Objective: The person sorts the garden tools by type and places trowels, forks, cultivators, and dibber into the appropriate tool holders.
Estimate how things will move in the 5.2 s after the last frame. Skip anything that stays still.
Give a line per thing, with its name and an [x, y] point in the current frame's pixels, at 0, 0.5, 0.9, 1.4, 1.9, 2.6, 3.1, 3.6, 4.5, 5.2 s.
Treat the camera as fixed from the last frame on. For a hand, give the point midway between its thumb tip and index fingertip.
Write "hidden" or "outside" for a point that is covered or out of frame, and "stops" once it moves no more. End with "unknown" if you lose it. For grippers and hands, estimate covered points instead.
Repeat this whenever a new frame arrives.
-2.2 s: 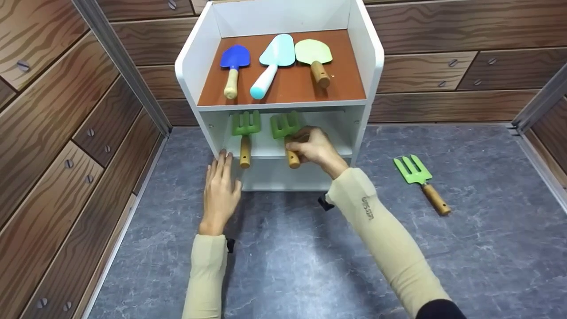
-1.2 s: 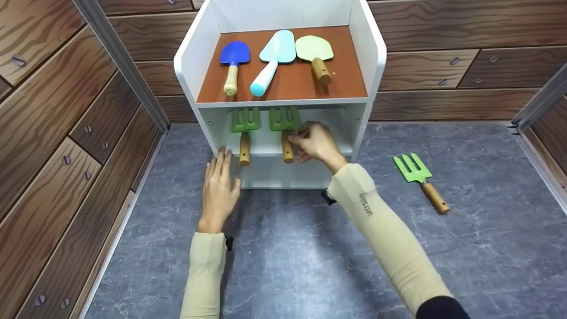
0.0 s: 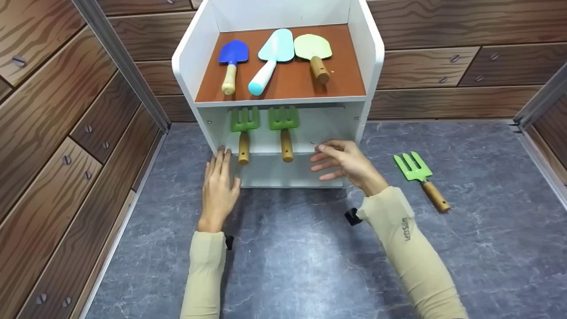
right hand: [324, 153] [337, 157] [348, 163] [360, 165] [376, 167] [402, 170] [414, 174] [430, 176] unknown

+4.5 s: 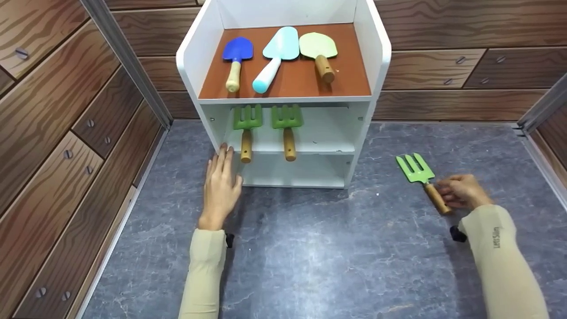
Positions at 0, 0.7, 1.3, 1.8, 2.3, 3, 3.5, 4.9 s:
green garden fork with wooden handle: [423, 181] [421, 184] [407, 180] [396, 178] [393, 177] [391, 180] [386, 180] [380, 183]

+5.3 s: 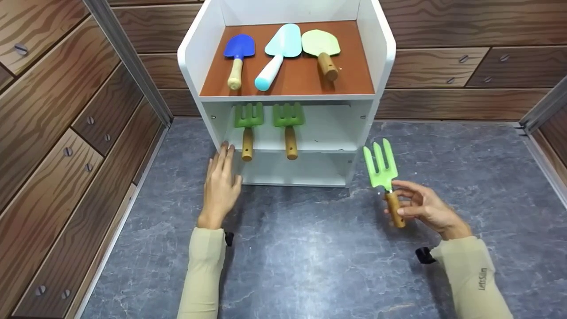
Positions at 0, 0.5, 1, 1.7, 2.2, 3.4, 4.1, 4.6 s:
green garden fork with wooden handle: [386, 185] [378, 187] [371, 188] [353, 174] [346, 163] [331, 138] [327, 133] [329, 129]
right hand: [398, 201] [391, 202] [384, 201] [368, 189] [361, 180] [343, 155] [340, 157] [341, 159]

